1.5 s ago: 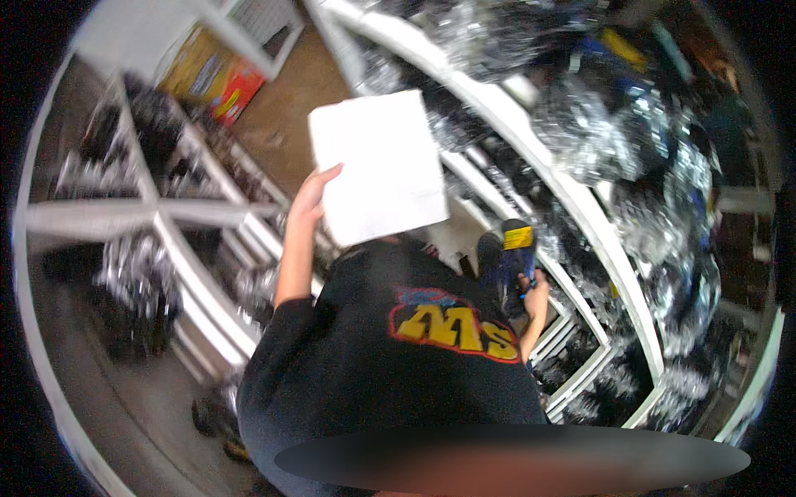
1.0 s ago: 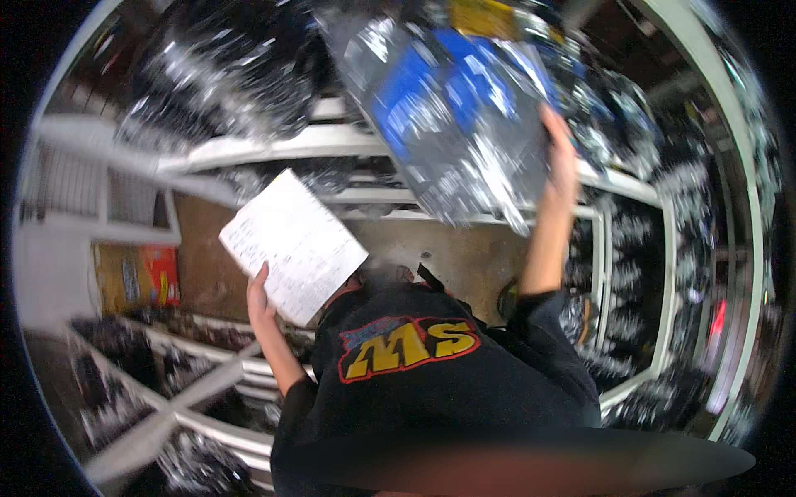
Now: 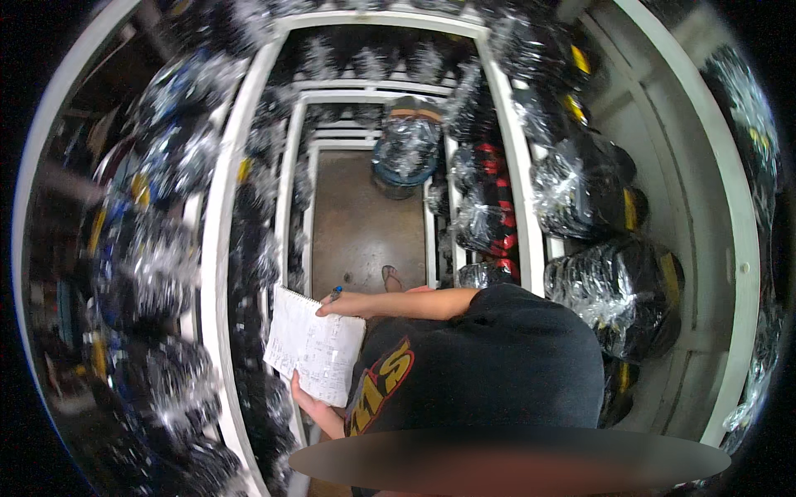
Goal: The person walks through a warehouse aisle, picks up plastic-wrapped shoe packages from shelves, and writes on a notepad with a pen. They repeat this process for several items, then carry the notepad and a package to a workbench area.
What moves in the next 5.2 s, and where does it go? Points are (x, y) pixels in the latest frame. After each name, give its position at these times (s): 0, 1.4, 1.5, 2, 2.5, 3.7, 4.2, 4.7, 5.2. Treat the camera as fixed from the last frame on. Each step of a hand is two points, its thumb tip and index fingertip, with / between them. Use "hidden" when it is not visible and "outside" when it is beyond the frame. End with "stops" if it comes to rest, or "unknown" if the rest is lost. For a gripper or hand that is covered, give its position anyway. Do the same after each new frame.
white spiral notepad: (313, 345) (394, 199) (394, 189) (401, 141) (412, 119) (423, 117) (420, 119) (417, 119) (397, 120)
blue pen: (333, 294) (418, 304) (428, 294) (451, 187) (477, 159) (485, 165) (486, 168) (486, 170) (507, 156)
left hand: (293, 371)/(304, 356) (386, 197)/(390, 196) (384, 188)/(390, 185) (351, 139)/(373, 133) (399, 158)/(406, 134) (407, 161)/(415, 136) (406, 165)/(415, 140) (405, 162)/(414, 138) (400, 141)/(414, 136)
right hand: (318, 313)/(324, 316) (415, 296)/(412, 297) (422, 282)/(418, 283) (433, 161)/(436, 159) (455, 125)/(457, 123) (464, 128)/(467, 126) (464, 132)/(469, 128) (463, 131)/(467, 127) (498, 122)/(470, 126)

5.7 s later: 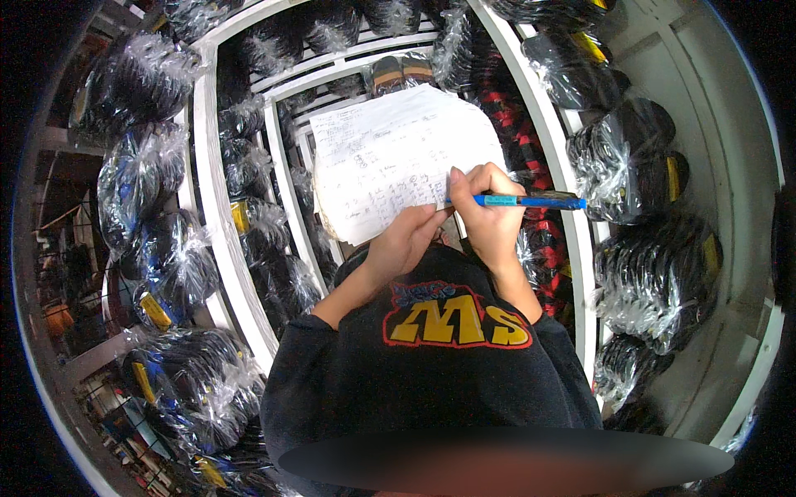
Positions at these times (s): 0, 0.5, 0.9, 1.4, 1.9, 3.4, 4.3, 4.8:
white spiral notepad: (400, 159) (393, 165) (388, 163) (383, 160) (357, 139) (328, 176) (383, 372) (407, 434)
blue pen: (520, 201) (520, 205) (522, 201) (517, 189) (482, 151) (533, 168) (402, 324) (354, 391)
wrapped sandals with red straps: hidden hidden hidden hidden hidden (526, 159) (365, 361) (453, 396)
left hand: (433, 211)/(445, 185) (435, 221)/(445, 210) (441, 222)/(441, 213) (433, 207)/(443, 199) (400, 191)/(406, 180) (322, 189)/(325, 184) (374, 339)/(365, 328) (465, 395)/(453, 392)
right hand: (452, 177)/(474, 201) (450, 181)/(473, 203) (451, 178)/(473, 200) (448, 168)/(470, 190) (414, 139)/(434, 153) (518, 164)/(517, 164) (391, 320)/(393, 333) (367, 402)/(385, 395)

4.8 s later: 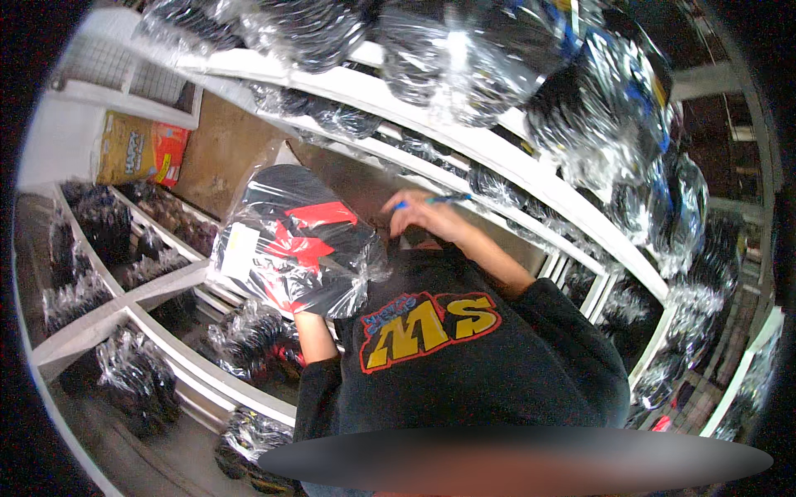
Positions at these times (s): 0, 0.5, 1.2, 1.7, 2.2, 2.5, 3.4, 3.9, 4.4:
white spiral notepad: (286, 157) hidden hidden hidden hidden hidden hidden (149, 229) (103, 224)
blue pen: (433, 201) (459, 169) (463, 181) (468, 195) hidden hidden (202, 163) (65, 157) hidden
wrapped sandals with red straps: (298, 242) (343, 303) (376, 312) (348, 313) (332, 289) (304, 285) hidden hidden (63, 263)
wrapped gray sandals with yellow label: hidden (440, 142) (438, 123) (419, 166) (350, 172) (275, 232) (191, 220) (65, 209) (55, 252)
left hand: (293, 257)/(302, 245) (337, 350)/(341, 337) (382, 363)/(384, 349) (340, 329)/(342, 314) (304, 294)/(306, 278) (285, 277)/(289, 261) (193, 242)/(198, 230) (140, 234)/(146, 228) (96, 226)/(104, 225)
right hand: (411, 202)/(396, 220) (458, 147)/(458, 150) (467, 119)/(461, 124) (462, 168)/(451, 174) (422, 177)/(405, 185) (349, 209)/(353, 215) (205, 205)/(203, 176) (70, 178)/(71, 176) (41, 249)/(45, 251)

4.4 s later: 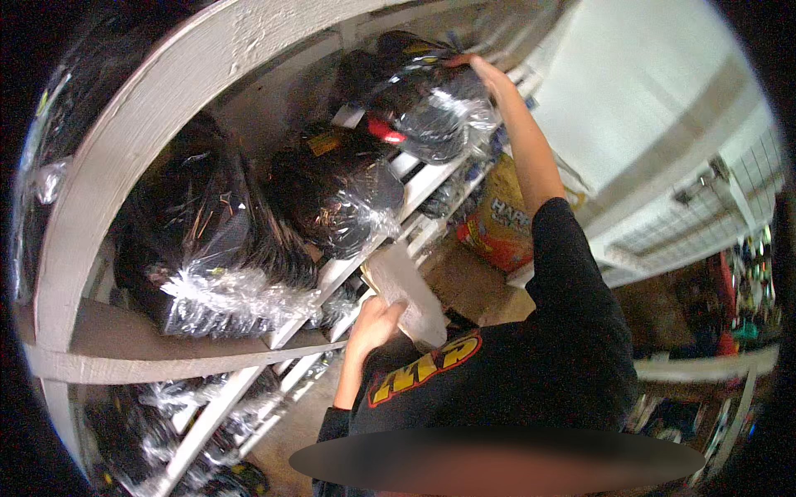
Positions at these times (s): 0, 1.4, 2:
white spiral notepad: (405, 292) (416, 102) (414, 121)
wrapped sandals with red straps: (396, 129) (363, 138) (363, 138)
wrapped gray sandals with yellow label: (429, 97) (399, 33) hidden
left hand: (400, 305)/(399, 307) (345, 145)/(359, 134) (370, 163)/(371, 167)
right hand: (451, 60)/(446, 63) (447, 51)/(438, 65) (479, 115)/(473, 114)

